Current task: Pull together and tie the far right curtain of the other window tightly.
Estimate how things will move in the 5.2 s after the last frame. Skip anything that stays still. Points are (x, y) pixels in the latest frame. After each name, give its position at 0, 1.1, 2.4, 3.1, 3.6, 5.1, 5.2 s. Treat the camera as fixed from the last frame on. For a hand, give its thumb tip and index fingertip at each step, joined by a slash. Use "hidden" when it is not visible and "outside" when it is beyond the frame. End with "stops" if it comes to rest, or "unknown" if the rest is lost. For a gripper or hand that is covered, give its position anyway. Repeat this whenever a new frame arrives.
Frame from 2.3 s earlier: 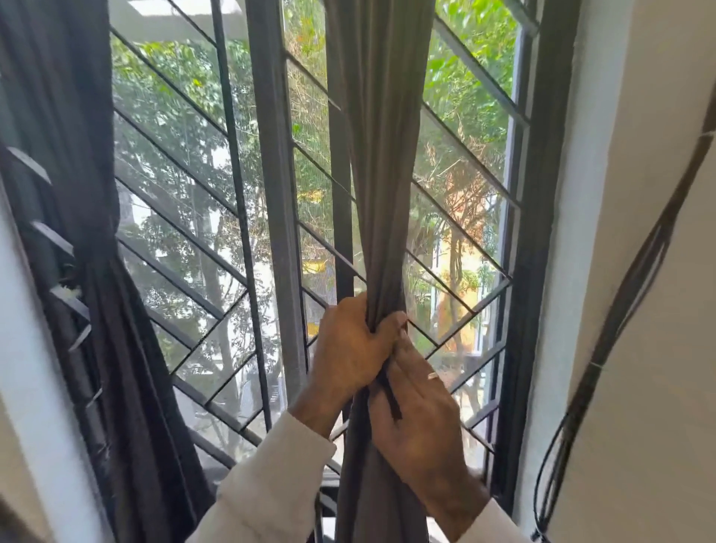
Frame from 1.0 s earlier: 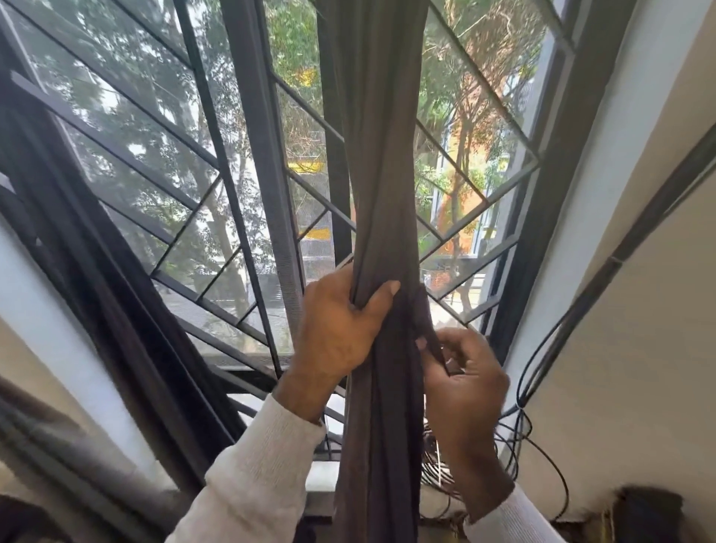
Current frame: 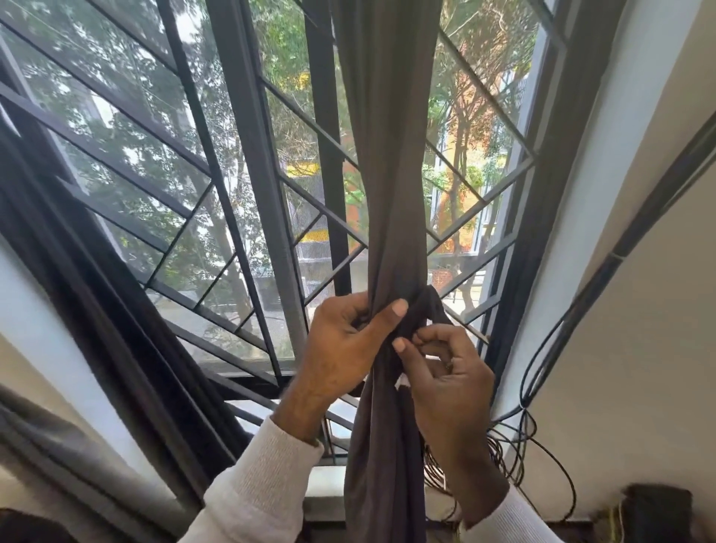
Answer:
dark brown curtain: (396, 325) (412, 318) (415, 306) (402, 327) (415, 331) stops
left hand: (395, 305)/(404, 303) (395, 306)/(406, 318) (386, 283)/(396, 307) (386, 339)/(369, 343) (422, 358)/(396, 357) (432, 302)/(402, 304) (425, 302)/(402, 306)
right hand: (405, 340)/(417, 335) (416, 325)/(419, 319) (418, 313)/(422, 294) (417, 322)/(430, 302) (431, 328)/(422, 318) (455, 344)/(442, 338) (448, 344)/(431, 332)

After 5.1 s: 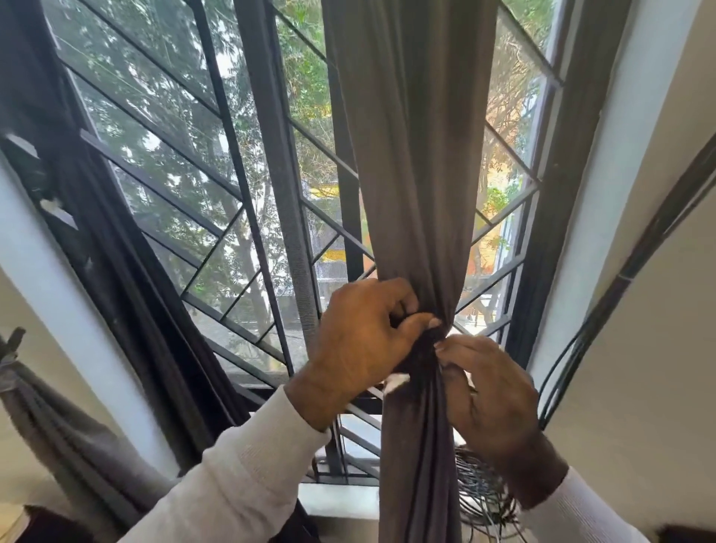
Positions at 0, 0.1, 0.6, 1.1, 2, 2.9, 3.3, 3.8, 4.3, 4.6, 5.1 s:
dark brown curtain: (423, 336) (421, 338) (424, 337) (416, 338) (411, 328) (412, 327) (412, 316) (406, 321) (405, 317) stops
left hand: (433, 314)/(406, 316) (427, 314)/(406, 317) (422, 354)/(419, 330) (398, 339)/(408, 333) (396, 313)/(392, 315) (382, 333)/(385, 335) (380, 323)/(380, 333) (376, 328)/(383, 330) (374, 329)/(385, 324) (379, 335)/(380, 337) (367, 337)/(379, 333)
right hand: (455, 353)/(443, 348) (448, 354)/(432, 342) (441, 342)/(440, 338) (429, 338)/(432, 309) (416, 337)/(419, 328) (421, 323)/(417, 305) (417, 317)/(408, 296) (403, 306)/(404, 305) (408, 306)/(400, 298) (407, 299)/(404, 289) (395, 293)/(395, 262)

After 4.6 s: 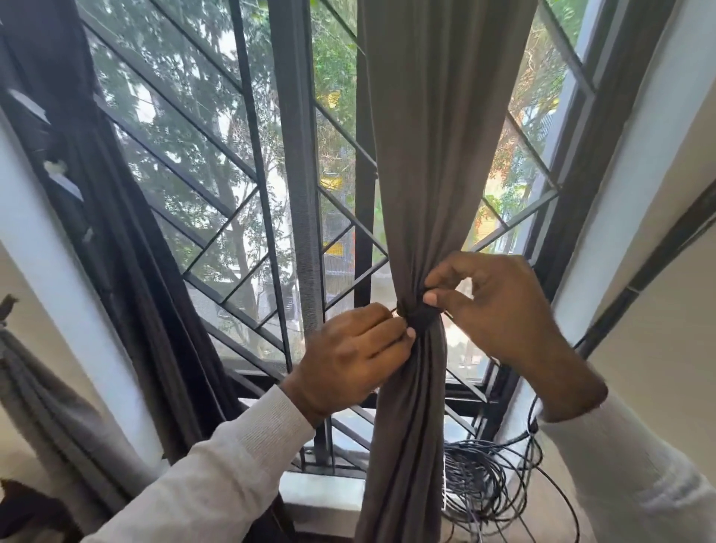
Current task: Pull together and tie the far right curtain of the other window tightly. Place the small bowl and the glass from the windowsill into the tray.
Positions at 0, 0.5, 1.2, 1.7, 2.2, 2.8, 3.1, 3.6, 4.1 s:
dark brown curtain: (417, 312) (422, 305) (455, 290) (469, 323) (471, 319) (393, 498) stops
left hand: (399, 328)/(399, 331) (388, 330)/(399, 326) (364, 315)/(380, 311) (362, 365)/(378, 359) (358, 362)/(372, 360) (318, 370)/(320, 372) (288, 413)/(288, 415) (304, 458)/(309, 454) (335, 480)/(333, 475)
right hand: (431, 294)/(430, 284) (423, 287)/(429, 255) (408, 272)/(419, 236) (414, 286)/(433, 253) (422, 284)/(443, 266) (326, 363)/(329, 359) (317, 410)/(319, 401) (333, 470)/(334, 464) (365, 500)/(369, 496)

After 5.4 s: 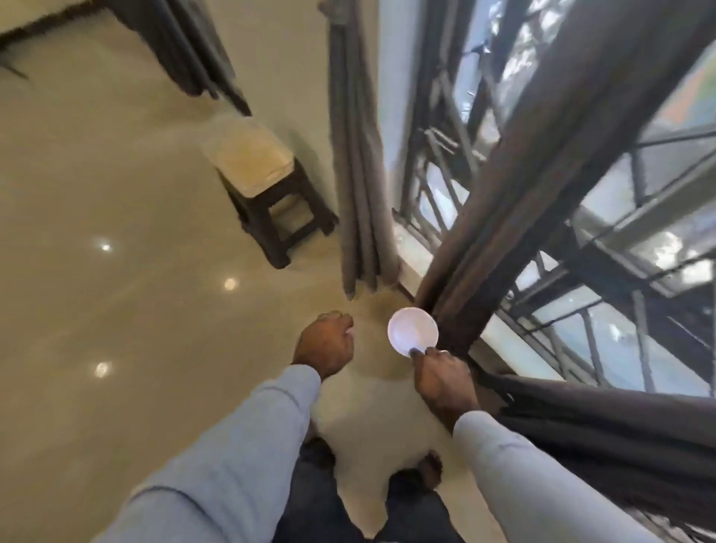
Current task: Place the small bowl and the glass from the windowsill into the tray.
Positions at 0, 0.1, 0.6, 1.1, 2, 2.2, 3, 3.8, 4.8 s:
small white bowl: (413, 331) (375, 317) (223, 246) (229, 172) (258, 168) stops
clear drinking glass: hidden hidden hidden hidden hidden hidden hidden (393, 214) (390, 246)
clear drinking glass: hidden hidden hidden hidden hidden hidden hidden (417, 234) (416, 268)
left hand: (351, 332)/(350, 327) (309, 327)/(309, 321) (163, 280)/(161, 267) (182, 187)/(178, 177) (229, 157)/(230, 147) (227, 154)/(229, 143) (279, 210)/(287, 199) (396, 248)/(402, 236) (391, 256)/(385, 256)
right hand: (418, 364)/(414, 354) (381, 349)/(377, 341) (210, 263)/(226, 257) (222, 174)/(234, 178) (254, 164)/(260, 165) (252, 160)/(258, 160) (306, 229)/(315, 236) (403, 250)/(413, 250) (405, 270)/(410, 275)

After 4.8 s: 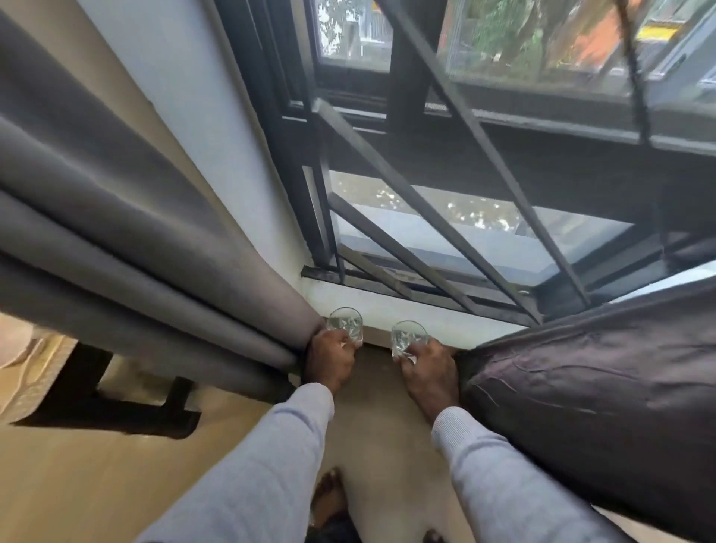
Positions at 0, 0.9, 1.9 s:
clear drinking glass: (345, 327) outside outside
clear drinking glass: (408, 340) outside outside
left hand: (356, 343)/(348, 350) outside outside
right hand: (397, 357)/(406, 356) outside outside

